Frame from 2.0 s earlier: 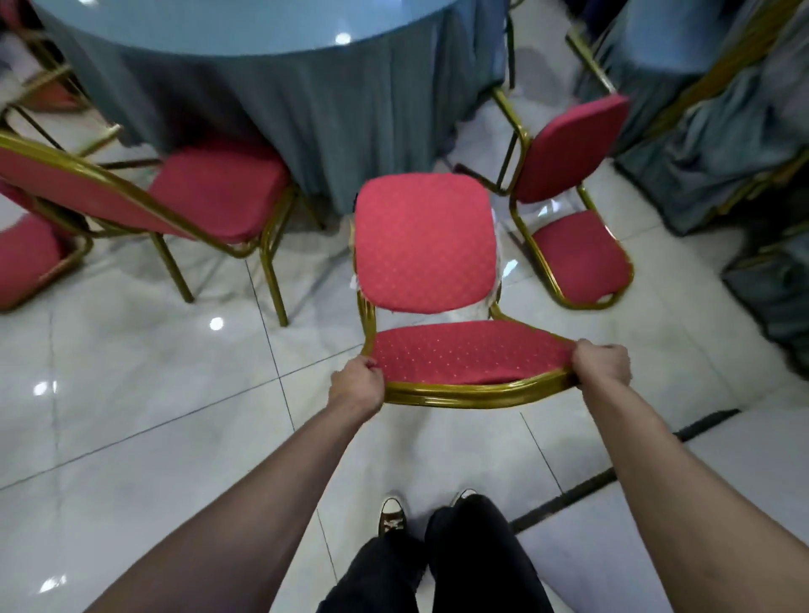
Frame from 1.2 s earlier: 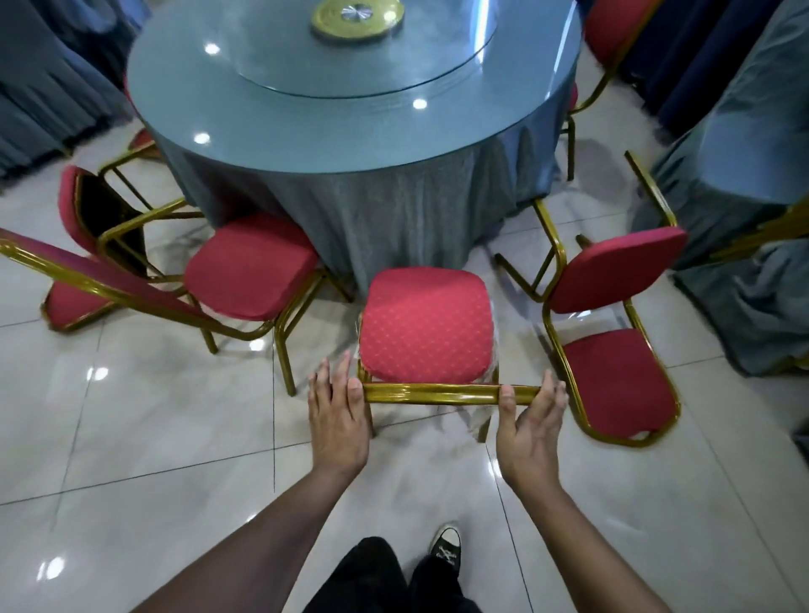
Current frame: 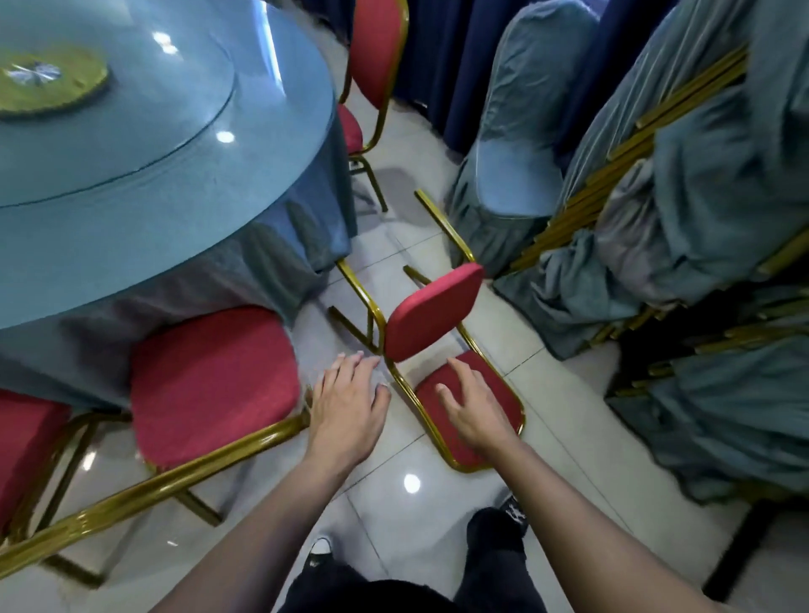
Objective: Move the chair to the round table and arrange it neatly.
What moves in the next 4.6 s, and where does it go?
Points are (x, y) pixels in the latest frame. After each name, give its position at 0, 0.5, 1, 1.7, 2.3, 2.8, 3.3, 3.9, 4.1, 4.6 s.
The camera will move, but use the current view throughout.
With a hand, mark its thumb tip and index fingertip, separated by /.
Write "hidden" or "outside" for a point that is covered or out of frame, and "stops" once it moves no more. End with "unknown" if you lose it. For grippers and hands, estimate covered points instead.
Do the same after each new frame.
red banquet chair with gold frame: (436, 348) (436, 348) (436, 348) (450, 387) (463, 333) (462, 307) (473, 298) (323, 410) stops
left hand: (387, 378)/(382, 355) (518, 391)/(500, 380) (531, 386)/(515, 381) (464, 446)/(444, 451) (496, 416)/(473, 419) (467, 361)/(468, 367) (533, 293)/(528, 309) (565, 120)/(558, 127) (555, 89)/(548, 95) (492, 25)/(491, 28)
right hand: (444, 381)/(451, 357) (565, 363)/(556, 346) (572, 372)/(561, 361) (509, 397)/(512, 393) (548, 349)/(541, 337) (561, 267)/(562, 283) (576, 247)/(563, 250) (568, 120)/(555, 115) (557, 87)/(546, 82) (506, 28)/(499, 25)

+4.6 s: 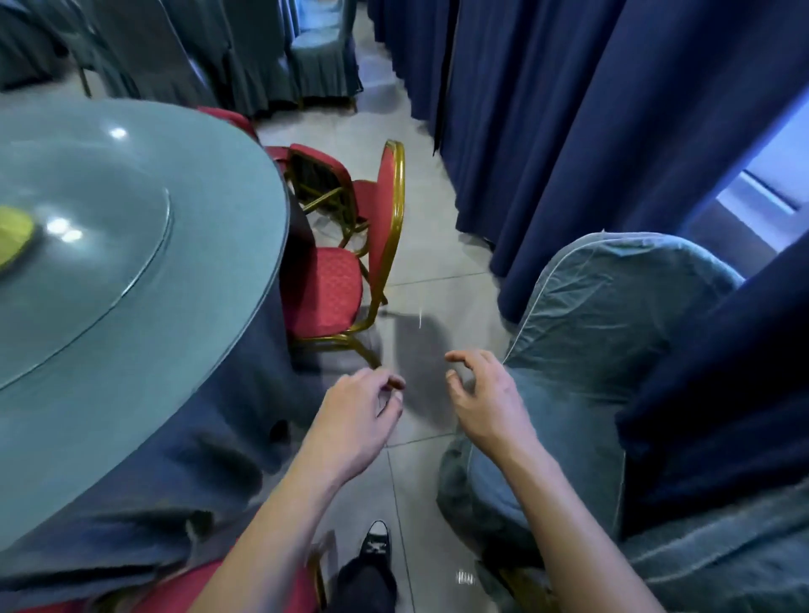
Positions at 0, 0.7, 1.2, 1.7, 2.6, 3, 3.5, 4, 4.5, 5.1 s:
left hand: (397, 381)/(404, 374) (449, 180)/(454, 181) (471, 113)/(474, 117) (445, 78)/(446, 82) (428, 20)/(428, 27) outside/(395, 2) outside outside/(313, 0) (359, 20)/(357, 24) (383, 124)/(380, 131)
right hand: (450, 366)/(447, 348) (492, 198)/(490, 189) (500, 129)/(497, 123) (465, 90)/(461, 87) (442, 21)/(438, 21) (406, 6)/(402, 7) outside (303, 4)/(301, 8) (336, 25)/(334, 31) (364, 125)/(359, 130)

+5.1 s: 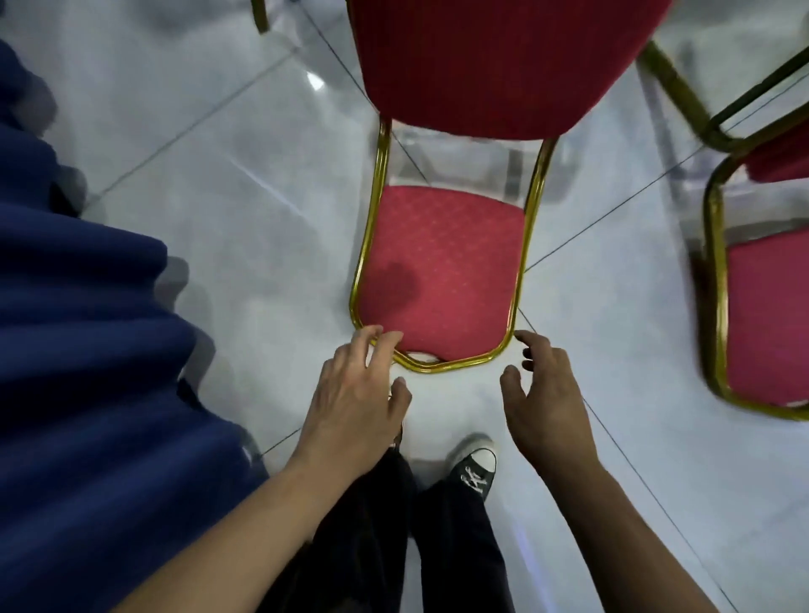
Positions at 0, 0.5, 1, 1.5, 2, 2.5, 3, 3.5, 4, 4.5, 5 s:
red banquet chair with gold frame: (455, 190) (445, 249) (450, 253) (578, 163) hidden hidden hidden outside stops
left hand: (402, 376)/(400, 332) (377, 304)/(361, 276) (372, 326)/(339, 291) (272, 424)/(212, 379) unknown
right hand: (509, 367)/(517, 332) (493, 316)/(515, 311) (508, 336)/(526, 350) (777, 433)/(806, 472) unknown

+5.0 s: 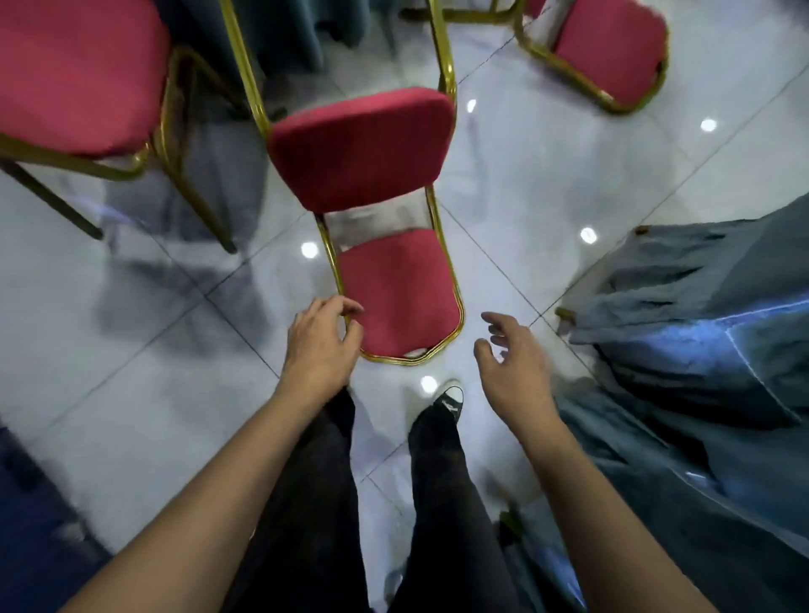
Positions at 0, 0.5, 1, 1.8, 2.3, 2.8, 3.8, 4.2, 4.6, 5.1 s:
red banquet chair with gold frame: (379, 221) (379, 221) (396, 272) (406, 170) (378, 9) outside (292, 99) stops
left hand: (354, 320)/(364, 309) (386, 336)/(381, 315) (372, 331)/(356, 304) (334, 250)/(308, 255) (389, 78)/(349, 26) outside outside outside outside outside
right hand: (480, 337)/(481, 314) (455, 312)/(461, 299) (447, 302)/(462, 303) (532, 203)/(558, 219) (556, 19)/(564, 28) outside outside outside outside outside

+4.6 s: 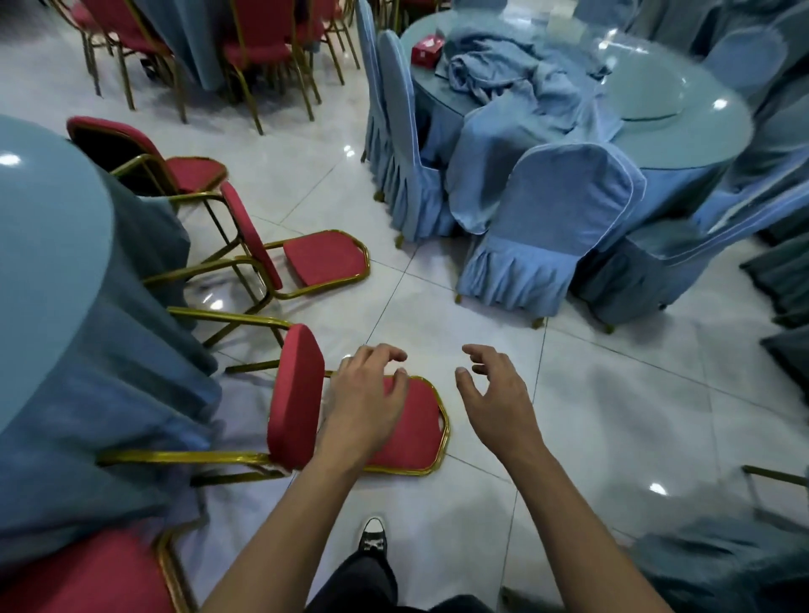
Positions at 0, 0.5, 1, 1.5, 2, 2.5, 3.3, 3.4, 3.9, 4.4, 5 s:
red banquet chair with gold frame: (322, 411) (322, 411) (322, 411) (322, 411) (322, 411) (377, 420) (386, 383) (375, 365) (372, 320) (312, 311) (286, 296)
left hand: (401, 369)/(404, 355) (387, 260)/(388, 253) (401, 276)/(393, 273) (453, 304)/(443, 304) (490, 370)/(477, 373) (435, 442)/(419, 451) (457, 412)/(441, 436) (462, 395)/(448, 420) (455, 335)/(448, 340) (383, 279)/(354, 287) (355, 250)/(321, 253)
right hand: (460, 371)/(463, 350) (427, 262)/(425, 248) (402, 250)/(389, 244) (463, 294)/(447, 291) (463, 341)/(454, 343) (422, 381)/(419, 374) (433, 333)/(429, 330) (435, 314)/(428, 310) (430, 255)/(429, 263) (389, 239)/(367, 227) (374, 225)/(348, 205)

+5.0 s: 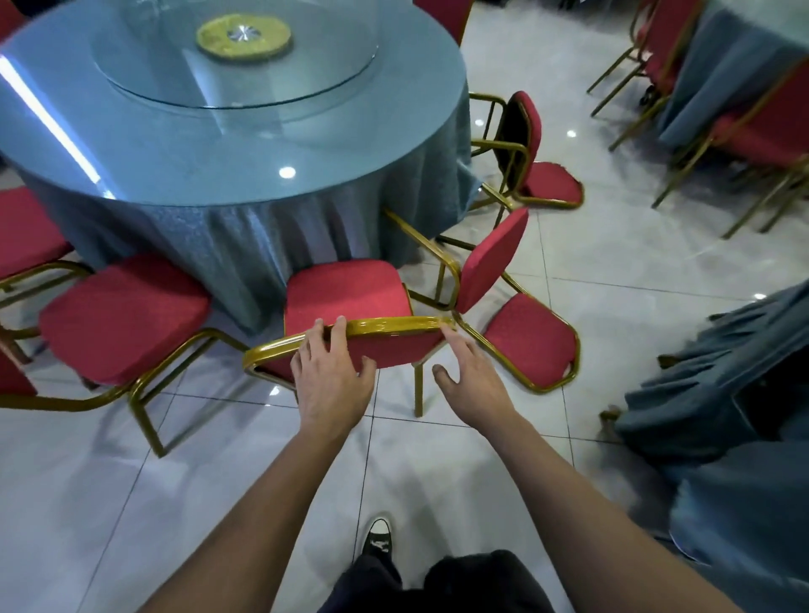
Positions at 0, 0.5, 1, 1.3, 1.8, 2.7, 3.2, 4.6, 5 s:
red banquet chair with gold frame: (350, 316) (325, 350) stops
red banquet chair with gold frame: (508, 297) (508, 297) (508, 297) (508, 297) (508, 297) (486, 334) (513, 311) (476, 232) (473, 229)
left hand: (366, 356)/(342, 321) (558, 331)/(555, 321) (645, 300)/(642, 294) (641, 279)/(640, 276) (596, 326)/(595, 321) (543, 361)/(544, 348) (601, 328)/(590, 311) (609, 157)/(587, 177) (597, 146)/(590, 154)
right hand: (435, 364)/(446, 321) (609, 325)/(606, 300) (690, 302)/(688, 284) (689, 286)/(686, 274) (627, 330)/(626, 324) (577, 373)/(583, 375) (651, 331)/(662, 329) (621, 143)/(612, 137) (608, 135)/(597, 130)

